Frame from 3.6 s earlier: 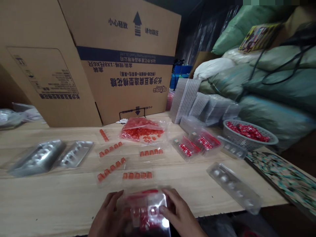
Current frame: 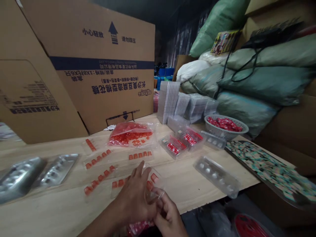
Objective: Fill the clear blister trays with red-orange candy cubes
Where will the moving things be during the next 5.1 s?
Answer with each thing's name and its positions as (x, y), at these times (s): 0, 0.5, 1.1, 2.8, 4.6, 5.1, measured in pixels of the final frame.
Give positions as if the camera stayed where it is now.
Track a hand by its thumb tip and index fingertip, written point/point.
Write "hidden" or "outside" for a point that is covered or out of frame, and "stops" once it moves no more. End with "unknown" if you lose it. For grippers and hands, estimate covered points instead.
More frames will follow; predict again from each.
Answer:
clear blister strip of red-orange cubes: (151, 184) (139, 180) (164, 184) (129, 200) hidden (44, 222)
clear tray with red dice and red stick: (138, 225) (138, 225) (138, 225) (129, 217) hidden (48, 229)
clear tray with red dice and red stick: (173, 147) (173, 147) (173, 147) (173, 147) (173, 146) (147, 201)
left hand: (151, 202)/(151, 169) (156, 193)/(157, 187) (173, 202)/(175, 187) (111, 205)/(110, 192) unknown
right hand: (149, 208)/(147, 189) (148, 196)/(152, 194) (173, 186)/(175, 187) (146, 196)/(142, 180) (172, 146)/(171, 149) unknown

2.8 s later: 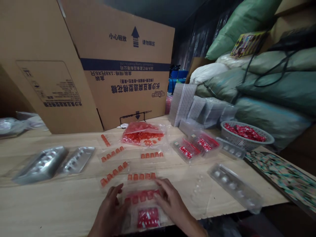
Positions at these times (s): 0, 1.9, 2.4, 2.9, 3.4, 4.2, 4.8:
clear blister strip of red-orange cubes: (142, 176) (142, 176) (142, 176) (139, 177) (142, 174) (141, 198) (142, 190)
clear blister strip of red-orange cubes: (142, 197) hidden (69, 204) stops
clear tray with red dice and red stick: (143, 213) hidden (73, 210) stops
clear tray with red dice and red stick: (186, 150) (186, 149) (159, 200) (145, 208) (145, 213) (144, 221) (146, 196)
right hand: (160, 195)/(155, 179) (186, 149)/(185, 152) unknown

